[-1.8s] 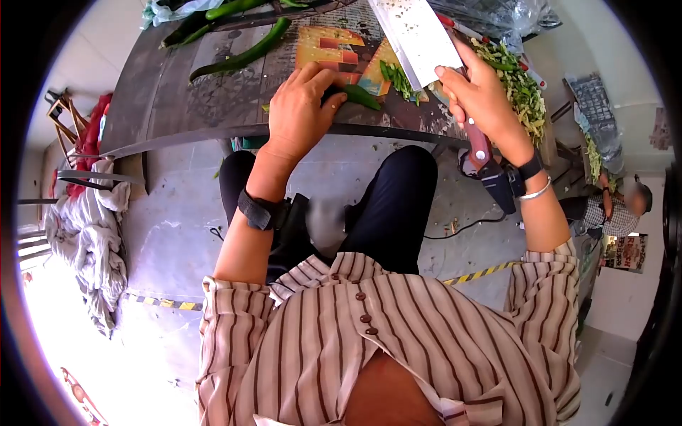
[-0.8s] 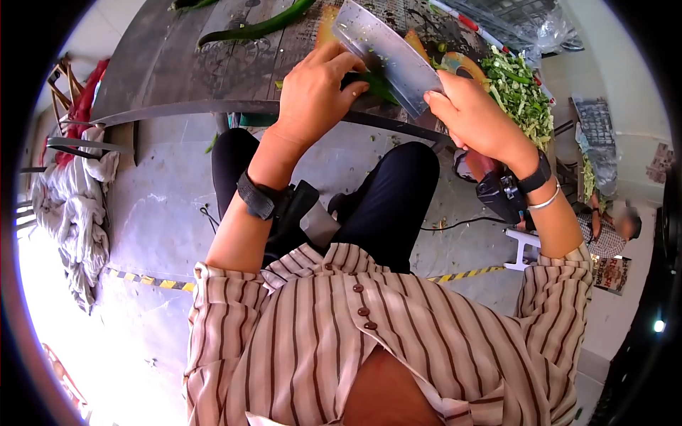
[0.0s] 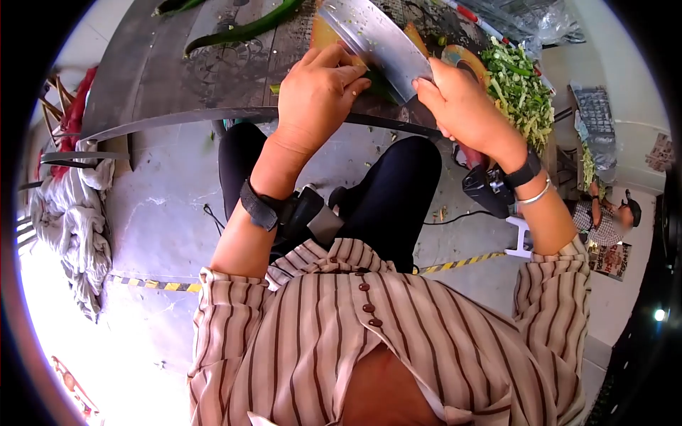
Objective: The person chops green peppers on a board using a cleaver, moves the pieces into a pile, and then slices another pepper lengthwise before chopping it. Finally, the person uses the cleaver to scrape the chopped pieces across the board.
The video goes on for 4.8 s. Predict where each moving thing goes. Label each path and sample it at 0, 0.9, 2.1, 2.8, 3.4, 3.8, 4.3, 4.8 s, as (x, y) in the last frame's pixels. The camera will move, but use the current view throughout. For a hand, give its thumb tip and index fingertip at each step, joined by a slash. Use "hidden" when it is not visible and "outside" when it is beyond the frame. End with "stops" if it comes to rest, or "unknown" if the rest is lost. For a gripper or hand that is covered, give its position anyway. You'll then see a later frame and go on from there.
cleaver with red-brown handle: (392, 58) (404, 70) (400, 67) (399, 65) (396, 62) (397, 63) (394, 48) (451, 36)
left hand: (363, 82)/(363, 68) (366, 78)/(364, 69) (335, 68)/(334, 64) (341, 86)/(350, 76) stops
right hand: (414, 83)/(431, 94) (426, 103)/(439, 116) (421, 99)/(434, 106) (425, 101)/(444, 106) (424, 98)/(442, 105) (421, 97)/(438, 106) (415, 74)/(426, 82) (460, 75)/(460, 84)

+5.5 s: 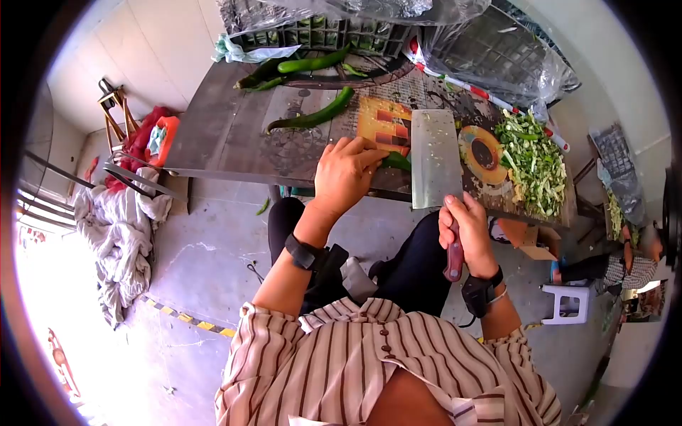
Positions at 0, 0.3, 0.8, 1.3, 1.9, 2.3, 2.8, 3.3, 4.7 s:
cleaver with red-brown handle: (437, 175) (455, 192) (493, 237) (481, 238) (481, 162) (527, 137) (455, 171) (445, 138) (413, 152)
short green pepper piece: (393, 161) (395, 160) (395, 158) (397, 157) (392, 162) (394, 162) (396, 155) (419, 145) (412, 152)
left hand: (378, 163)/(384, 154) (376, 161)/(383, 153) (377, 157)/(385, 148) (378, 155)/(386, 147) (366, 166)/(376, 153) (373, 170)/(381, 155) (374, 161)/(387, 143) (404, 158)/(417, 149) (407, 163)/(416, 154)
right hand: (449, 195)/(449, 208) (458, 218)/(459, 224) (490, 262)/(488, 270) (479, 262)/(477, 266) (498, 185)/(499, 194) (537, 160)/(542, 167) (479, 196)/(488, 202) (466, 168)/(468, 168) (441, 182)/(433, 176)

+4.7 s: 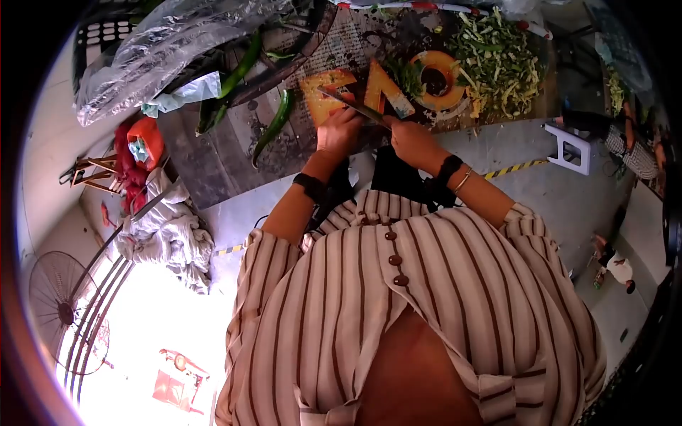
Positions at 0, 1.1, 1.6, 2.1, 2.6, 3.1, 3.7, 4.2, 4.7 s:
cleaver with red-brown handle: (364, 110) (363, 109) (352, 97) (363, 108) (362, 108) (365, 91) (356, 105) (366, 78) (363, 90)
left hand: (361, 126)/(366, 117) (355, 125)/(363, 116) (353, 126)/(361, 117) (358, 126)/(360, 118) (350, 132)/(350, 124) (344, 132)/(350, 126) (345, 131)/(351, 126) (348, 130)/(351, 123) (360, 128)/(361, 117)
right hand: (393, 135)/(386, 125) (396, 136)/(388, 125) (374, 122)/(378, 120) (394, 134)/(395, 131) (390, 133)/(390, 128) (387, 121)/(393, 120) (382, 132)/(385, 130) (383, 110)/(389, 110) (390, 123)/(395, 122)

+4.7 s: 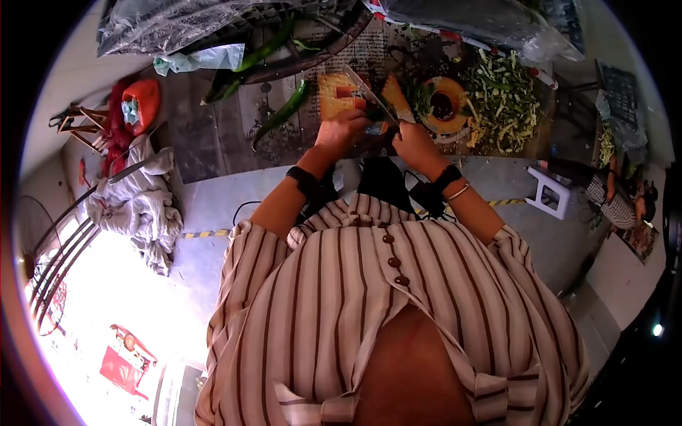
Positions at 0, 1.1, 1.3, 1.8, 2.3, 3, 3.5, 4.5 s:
cleaver with red-brown handle: (376, 99) (374, 108) (374, 108) (363, 83) (371, 112) (376, 105) (371, 102) (368, 101)
right hand: (395, 135)/(399, 135) (396, 139)/(401, 139) (396, 138)/(399, 137) (381, 117)/(385, 116) (392, 139)/(397, 138) (393, 137)/(400, 136) (388, 129)/(398, 131) (389, 132)/(396, 136)

